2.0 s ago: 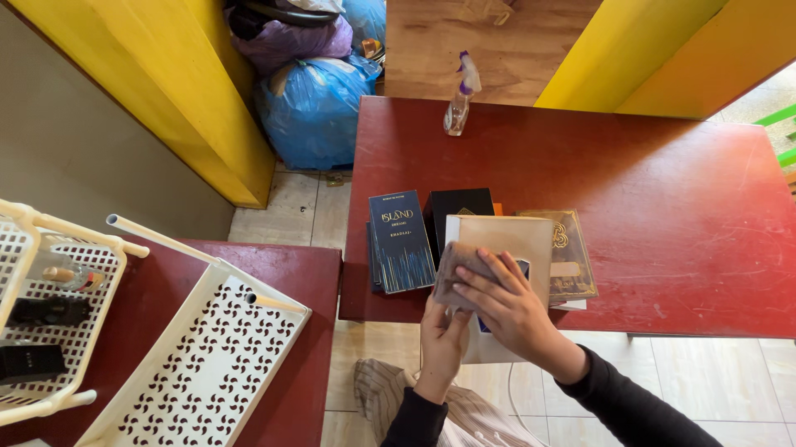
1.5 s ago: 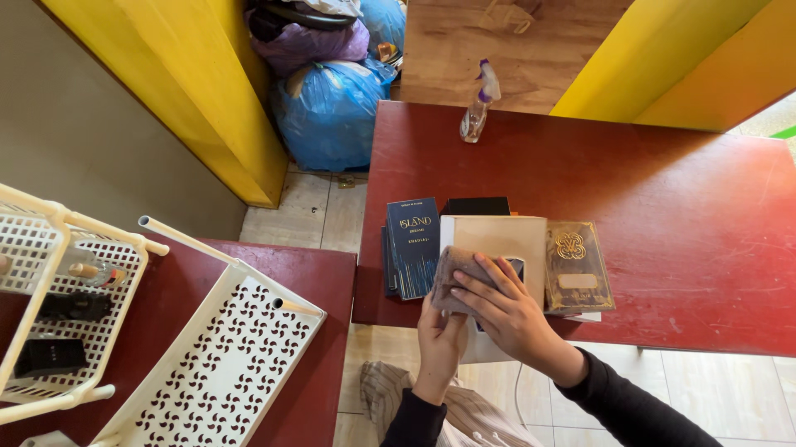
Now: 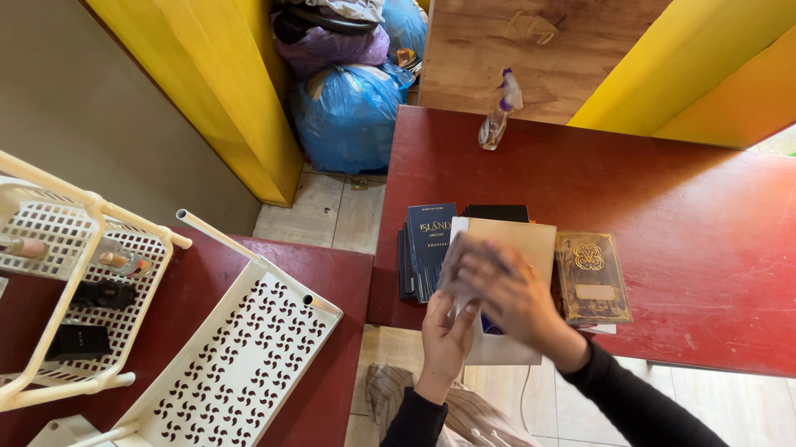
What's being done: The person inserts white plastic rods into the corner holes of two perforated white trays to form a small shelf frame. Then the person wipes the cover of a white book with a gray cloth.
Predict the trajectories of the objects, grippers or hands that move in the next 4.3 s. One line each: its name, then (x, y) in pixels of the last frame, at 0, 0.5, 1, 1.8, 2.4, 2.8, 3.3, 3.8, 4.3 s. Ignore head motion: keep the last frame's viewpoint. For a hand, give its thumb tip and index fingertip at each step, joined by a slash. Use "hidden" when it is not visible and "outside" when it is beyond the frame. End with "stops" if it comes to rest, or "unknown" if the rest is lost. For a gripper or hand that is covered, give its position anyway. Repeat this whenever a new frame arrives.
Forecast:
white book-like box with blue gem emblem: (504, 292) (498, 290) (487, 291) (483, 288) (488, 292) (494, 291) (490, 290) (482, 279) (481, 279)
gray cloth: (468, 266) (472, 266) (479, 270) (470, 263) (463, 255) (452, 273) (463, 240) (448, 260) (451, 231)
left hand: (472, 306)/(465, 278) (465, 305)/(456, 275) (456, 307)/(441, 272) (451, 306)/(435, 272) (455, 306)/(445, 278) (460, 305)/(455, 283) (460, 303)/(443, 270) (449, 299)/(440, 271) (448, 295)/(441, 272)
right hand: (482, 295)/(463, 272) (488, 293)/(468, 271) (500, 297)/(480, 278) (493, 296)/(472, 275) (483, 285)/(465, 259) (469, 300)/(450, 279) (470, 282)/(452, 260) (467, 288)/(447, 265) (473, 264)/(453, 237)

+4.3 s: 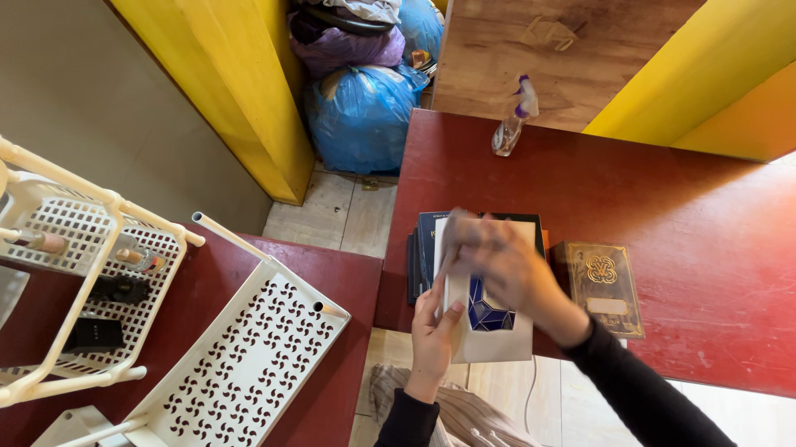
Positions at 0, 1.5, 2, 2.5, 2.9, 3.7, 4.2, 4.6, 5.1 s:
white book-like box with blue gem emblem: (493, 291) (492, 298) (490, 298) (482, 294) (478, 292) (476, 294) (483, 298) (478, 295) (473, 292)
gray cloth: (464, 241) (473, 220) (486, 224) (492, 231) (507, 231) (473, 281) (474, 259) (447, 289) (450, 287)
left hand: (458, 305)/(452, 281) (459, 312)/(446, 279) (458, 311)/(445, 278) (451, 309)/(435, 275) (446, 308)/(430, 274) (443, 312)/(429, 276) (451, 313)/(435, 279) (446, 312)/(434, 281) (442, 308)/(426, 274)
right hand: (485, 275)/(466, 248) (485, 254)/(470, 224) (500, 262)/(487, 234) (501, 274)/(491, 245) (513, 270)/(505, 242) (491, 307)/(476, 289) (492, 292)/(476, 273) (466, 318)/(450, 298) (468, 318)/(457, 294)

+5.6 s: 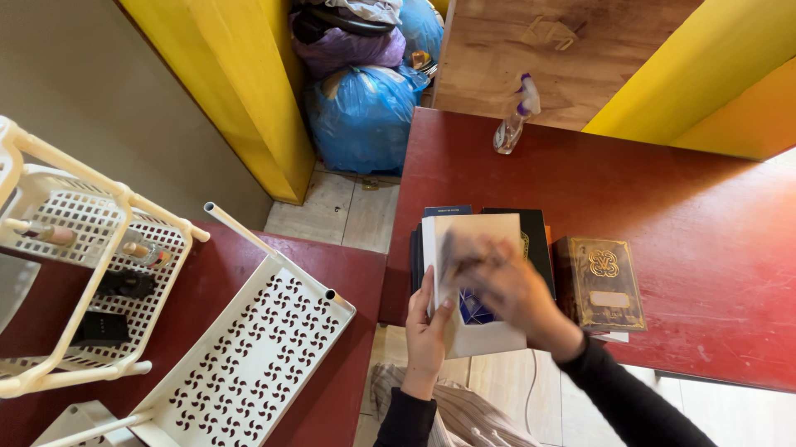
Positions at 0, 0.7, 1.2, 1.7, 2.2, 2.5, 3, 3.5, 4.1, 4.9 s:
white book-like box with blue gem emblem: (479, 284) (486, 292) (483, 294) (487, 294) (477, 283) (470, 278) (459, 275) (458, 277) (456, 273) (462, 276)
gray cloth: (464, 258) (457, 223) (439, 244) (481, 225) (480, 228) (487, 223) (487, 225) (474, 246) (471, 240) (464, 254)
left hand: (449, 302)/(432, 268) (454, 306)/(442, 277) (450, 308)/(439, 279) (456, 305)/(446, 276) (446, 293)/(433, 261) (439, 290)/(425, 258) (427, 287)/(417, 255) (425, 286)/(415, 257) (422, 284)/(414, 257) (429, 287)/(418, 257)
right hand: (485, 292)/(473, 267) (466, 265)/(453, 234) (454, 282)/(440, 254) (489, 267)/(477, 240) (494, 267)/(481, 244) (498, 255)/(488, 232) (496, 259)/(486, 235) (487, 276)/(477, 253) (471, 278)/(468, 252) (471, 284)/(465, 261)

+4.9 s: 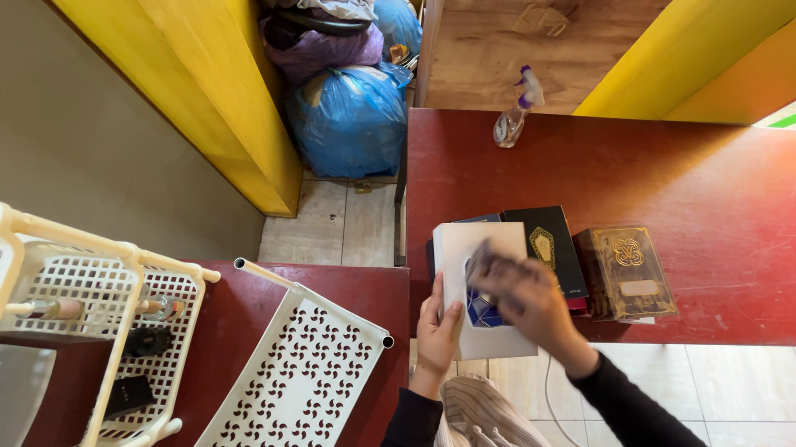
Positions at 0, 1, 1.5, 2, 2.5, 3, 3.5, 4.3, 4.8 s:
gray cloth: (491, 268) (501, 264) (488, 266) (472, 251) (454, 265) (456, 261) (469, 246) (463, 256) (492, 262)
left hand: (456, 305)/(440, 274) (457, 303)/(440, 271) (456, 305)/(440, 273) (463, 304)/(449, 274) (462, 301)/(458, 278) (464, 302)/(457, 278) (468, 303)/(455, 273) stops
right hand: (502, 298)/(493, 275) (517, 267)/(525, 234) (490, 294)/(489, 254) (471, 283)/(457, 259) (458, 293)/(443, 270) (463, 290)/(449, 266) (477, 273)/(460, 256) (470, 285)/(457, 263) (504, 290)/(493, 271)

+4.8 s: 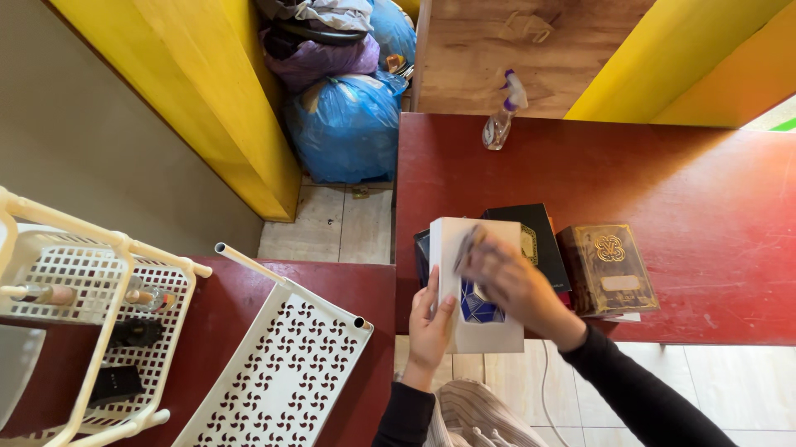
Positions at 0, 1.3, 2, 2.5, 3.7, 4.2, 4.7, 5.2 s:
white book-like box with blue gem emblem: (481, 286) (481, 266) (489, 246) (498, 245) (488, 238) (480, 240) (478, 243) (494, 242)
gray cloth: (476, 255) (542, 245) (557, 243) (538, 242) (540, 262) (534, 261) (534, 257) (542, 258)
left hand: (451, 298)/(437, 268) (446, 277)/(437, 251) (454, 259)/(442, 232) (467, 264)/(448, 236) (466, 265)/(438, 240) (461, 266)/(432, 242) (460, 270)/(429, 246) (477, 271)/(443, 246)
right hand: (487, 283)/(477, 263) (545, 257)/(540, 230) (557, 252)/(560, 227) (536, 276)/(520, 254) (541, 293)/(526, 275) (537, 293)/(519, 274) (535, 289)/(520, 268) (548, 294)/(531, 271)

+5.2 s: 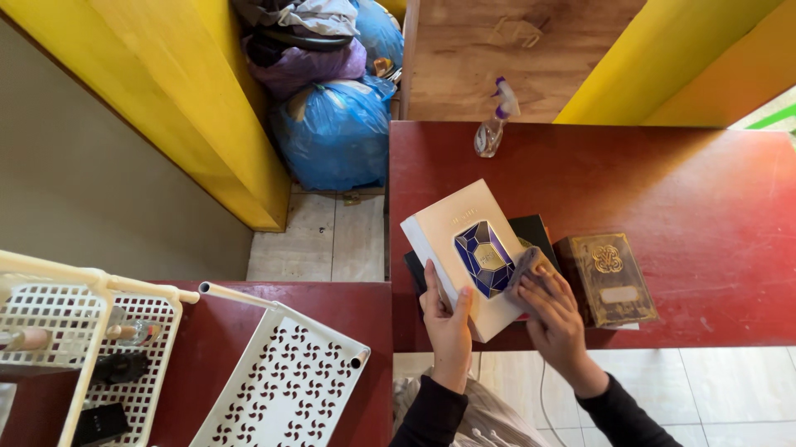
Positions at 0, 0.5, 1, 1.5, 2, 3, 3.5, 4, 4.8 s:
white book-like box with blue gem emblem: (480, 258) (511, 243) (516, 246) (509, 248) (519, 244) (527, 246) (532, 245) stops
gray cloth: (529, 274) (558, 259) (561, 262) (548, 265) (543, 266) (537, 241) (521, 202) (527, 181) (535, 182)
left hand: (464, 289)/(429, 263) (500, 274)/(463, 248) (504, 277)/(467, 252) (501, 278)/(463, 255) (511, 276)/(474, 248) (517, 279)/(486, 247) (521, 279)/(492, 246) (526, 278)/(498, 244) (525, 278)/(497, 241)
right hand: (536, 311)/(518, 289) (561, 293)/(545, 276) (564, 296)/(548, 277) (553, 302)/(538, 282) (548, 303)/(535, 282) (543, 271)/(529, 252) (536, 229)/(518, 209) (534, 211)/(523, 186) (526, 217)/(517, 191)

